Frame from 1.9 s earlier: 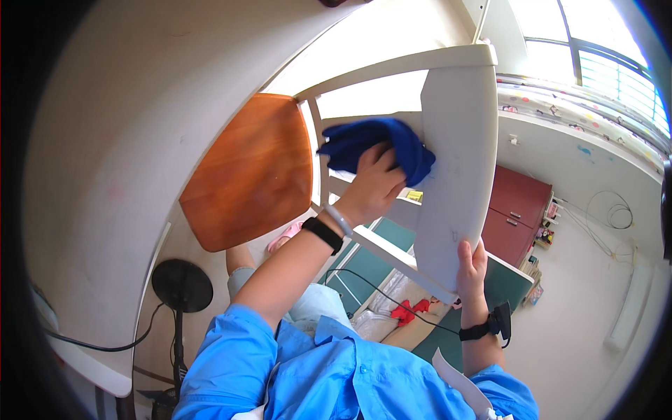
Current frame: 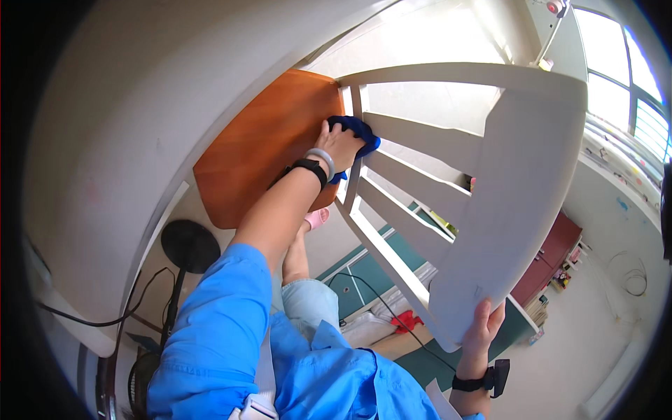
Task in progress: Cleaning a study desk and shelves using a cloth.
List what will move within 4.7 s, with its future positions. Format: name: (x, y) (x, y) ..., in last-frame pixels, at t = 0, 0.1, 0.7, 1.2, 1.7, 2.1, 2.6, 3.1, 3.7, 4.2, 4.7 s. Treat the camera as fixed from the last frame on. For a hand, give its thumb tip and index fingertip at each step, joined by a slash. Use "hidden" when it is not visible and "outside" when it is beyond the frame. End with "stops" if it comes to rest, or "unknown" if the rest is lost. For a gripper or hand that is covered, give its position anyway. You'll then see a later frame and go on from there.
blue cloth: (355, 134) (344, 138) (336, 199) (330, 193) (323, 154) (409, 198) (540, 156) (459, 300) (431, 305) (439, 279) (583, 99)
white chair with wooden seat: (362, 163) (362, 164) (365, 169) (367, 163) (370, 152) (395, 165) (427, 203) (402, 240) (395, 244) (387, 212) (399, 203)
left hand: (352, 149)/(359, 146) (349, 163)/(354, 158) (339, 218)/(347, 208) (331, 189)/(329, 186) (334, 190)/(331, 183) (393, 217)/(401, 204) (517, 207)/(537, 182) (434, 325)/(456, 313) (429, 325)/(442, 302) (437, 301)/(456, 284) (584, 143)/(566, 116)
right hand: (486, 303)/(487, 281) (485, 302)/(485, 281) (484, 298)/(483, 278) (485, 299)/(484, 277) (485, 304)/(484, 281) (476, 289)/(474, 280) (499, 287)/(473, 270) (516, 281)/(469, 266) (507, 296)/(465, 266) (502, 292)/(465, 265) (494, 297)/(455, 277)

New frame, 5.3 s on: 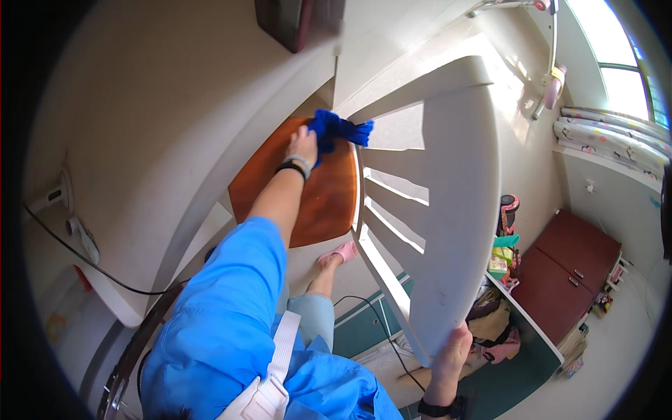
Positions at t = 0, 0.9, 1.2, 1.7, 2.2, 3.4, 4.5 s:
blue cloth: (336, 129) (260, 258) (278, 293) (239, 322) (252, 365) hidden hidden
white chair with wooden seat: (365, 189) (350, 245) (360, 247) (382, 272) (424, 253) (235, 253) (235, 253)
left hand: (309, 144)/(311, 135) (273, 266)/(268, 261) (261, 297)/(257, 289) (239, 324)/(234, 317) (237, 366)/(235, 348) unknown
right hand: (466, 328)/(441, 313) (435, 304)/(440, 290) (426, 301)/(429, 285) (436, 315)/(440, 299) (479, 298)/(480, 291) unknown

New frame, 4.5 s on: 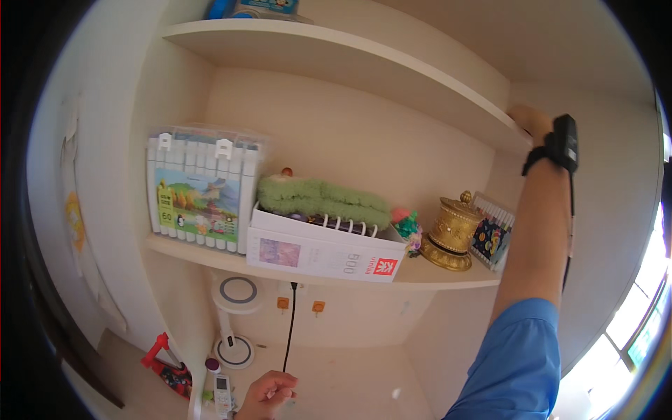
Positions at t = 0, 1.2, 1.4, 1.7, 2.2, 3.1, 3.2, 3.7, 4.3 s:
blue cloth: hidden (603, 253) (529, 288) (480, 293) (470, 267) (391, 293) (402, 290) (225, 269) (228, 296)
left hand: (289, 390)/(294, 384) outside outside outside outside outside/(296, 419) (278, 412)/(283, 409) (223, 395)/(225, 389) (188, 386)/(188, 378)
right hand: (509, 119)/(511, 124) (599, 259)/(608, 242) (545, 296)/(549, 291) (491, 293)/(498, 287) (475, 231)/(469, 238) (399, 285)/(413, 284) (406, 296)/(418, 292) (225, 296)/(223, 280) (224, 284)/(232, 269)

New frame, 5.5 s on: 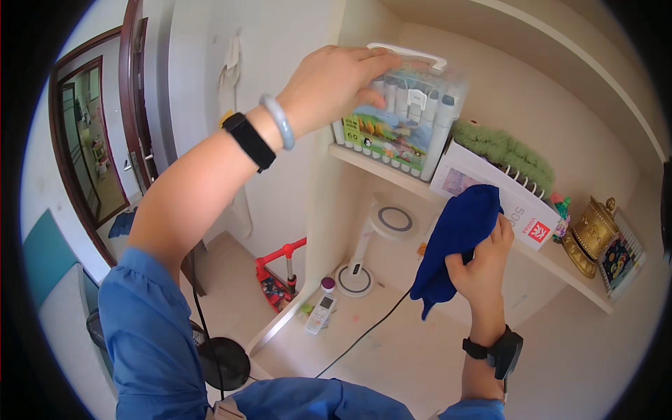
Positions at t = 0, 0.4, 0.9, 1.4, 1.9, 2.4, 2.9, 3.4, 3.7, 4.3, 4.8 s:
blue cloth: (457, 236) (393, 219) (364, 251) (392, 195) (341, 178) (370, 235) (502, 252) (491, 233) (507, 270) (570, 311) (470, 373)
clear plastic marker case: (399, 115) (369, 128) (276, 162) (187, 188) (172, 174) (336, 107) (398, 124) (388, 117) stops
left hand: (375, 102)/(392, 63) (328, 127)/(347, 67) (232, 205)/(240, 178) (137, 276)/(151, 238) (128, 269)/(138, 229) (250, 124)/(272, 99) (353, 107)/(352, 90) (389, 156)/(374, 112) (433, 215)/(449, 180) (430, 206)/(451, 172) (425, 413)/(441, 401)
right hand: (458, 250)/(465, 215) (379, 222)/(405, 203) (331, 274)/(369, 252) (392, 156)/(405, 141) (341, 162)/(338, 143) (396, 214)/(380, 186) (518, 257)/(523, 233) (469, 252)/(475, 240) (506, 279)/(520, 268) (590, 288)/(592, 287) (413, 385)/(421, 378)

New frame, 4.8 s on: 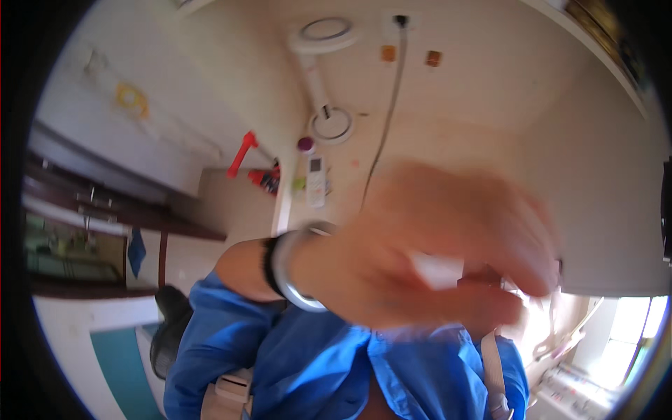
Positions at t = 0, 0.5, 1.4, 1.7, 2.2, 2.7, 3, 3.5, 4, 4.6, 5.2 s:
blue cloth: (507, 180) (439, 231) (428, 352) (411, 351) (434, 278) (428, 285) (428, 285) (428, 285) (428, 285) (428, 285) (430, 270)
left hand: (494, 334)/(517, 286) outside (445, 309)/(453, 310) (432, 381)/(441, 362) (446, 362)/(454, 342) outside outside outside outside outside (423, 299)/(437, 266)
right hand: (450, 212)/(454, 200) (432, 249)/(448, 236) (429, 370)/(436, 366) (444, 394)/(436, 383) outside outside outside outside outside outside (417, 401)/(416, 396)

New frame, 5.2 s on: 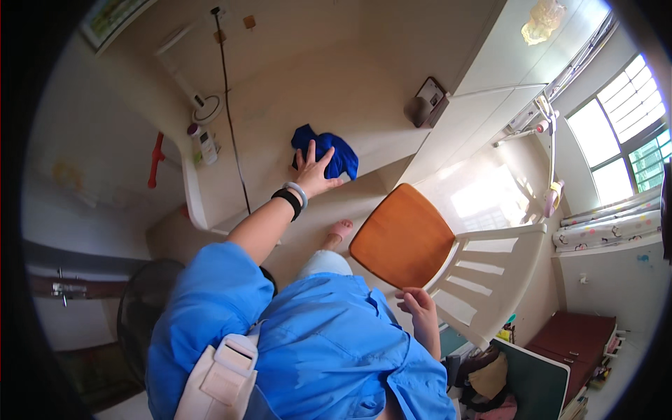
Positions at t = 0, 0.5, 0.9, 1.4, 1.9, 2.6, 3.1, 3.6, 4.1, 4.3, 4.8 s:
blue cloth: (326, 151) (356, 98) (359, 102) (373, 75) (370, 83) (294, 158) (265, 175) (326, 145) (326, 148) (313, 147) (310, 150)
left hand: (341, 185)/(334, 150) (377, 114)/(372, 96) (373, 134)/(375, 106) (394, 96)/(387, 77) (384, 102)/(382, 87) (311, 181)/(308, 161) (280, 198)/(282, 175) (334, 173)/(342, 148) (329, 163)/(333, 143) (309, 167)/(319, 144) (307, 169)/(313, 144)
right hand: (407, 294)/(404, 291) (412, 232)/(408, 231) (392, 224)/(390, 226) (402, 213)/(401, 216) (393, 223)/(393, 226) (397, 261)/(398, 261) (401, 285)/(401, 285) (409, 287)/(409, 286) (382, 282)/(384, 282) (370, 252)/(371, 252) (346, 176)/(346, 178)

